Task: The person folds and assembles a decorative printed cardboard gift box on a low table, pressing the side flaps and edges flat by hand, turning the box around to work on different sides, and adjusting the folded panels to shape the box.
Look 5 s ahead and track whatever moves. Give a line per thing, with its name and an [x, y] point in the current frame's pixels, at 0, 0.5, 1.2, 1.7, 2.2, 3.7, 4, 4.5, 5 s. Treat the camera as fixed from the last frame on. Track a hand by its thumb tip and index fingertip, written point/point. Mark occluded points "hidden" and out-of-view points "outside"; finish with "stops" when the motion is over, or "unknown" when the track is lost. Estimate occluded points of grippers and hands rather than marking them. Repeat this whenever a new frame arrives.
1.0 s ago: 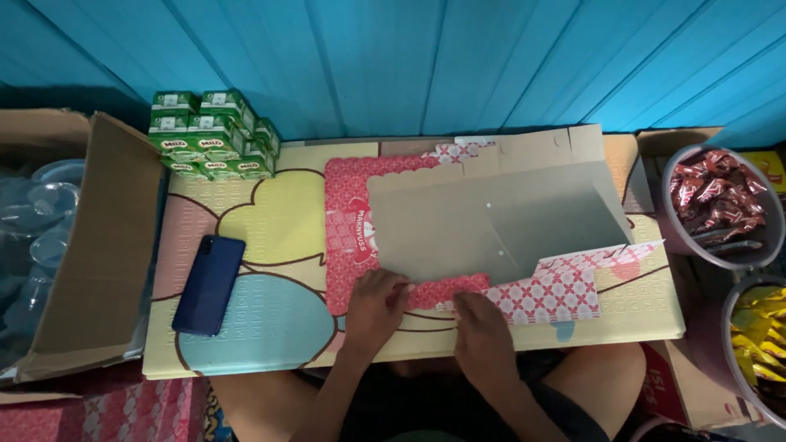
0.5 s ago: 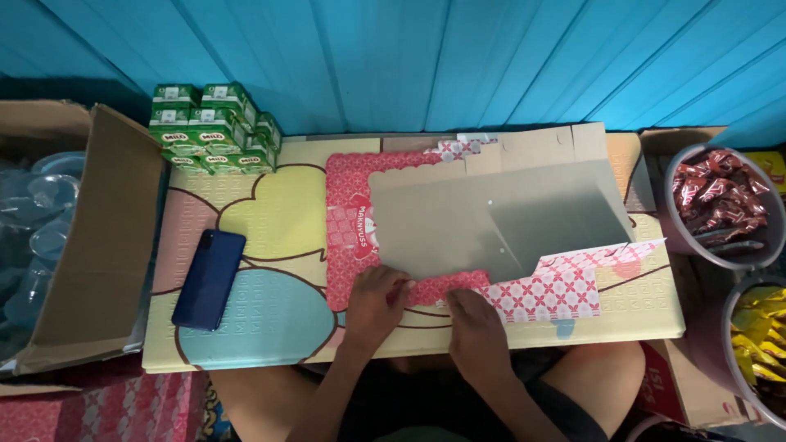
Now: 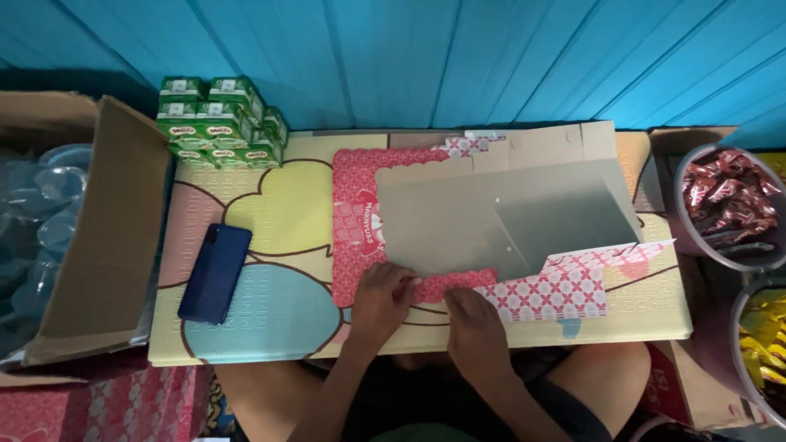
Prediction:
unfolded pink patterned gift box with grey inside: [511, 220] [510, 217] [504, 219] [503, 216] [504, 217] [499, 210] stops
left hand: [414, 285]/[414, 277] [412, 286]/[412, 278] [376, 298]/[385, 275] [378, 293]/[386, 274] [377, 291]/[386, 273] [379, 314]/[383, 270] stops
right hand: [452, 322]/[444, 294] [438, 327]/[428, 297] [403, 307]/[407, 302] [398, 309]/[401, 306] [400, 303]/[405, 301] [396, 286]/[403, 282] [403, 285]/[406, 280] [407, 286]/[410, 279] [409, 283]/[413, 278]

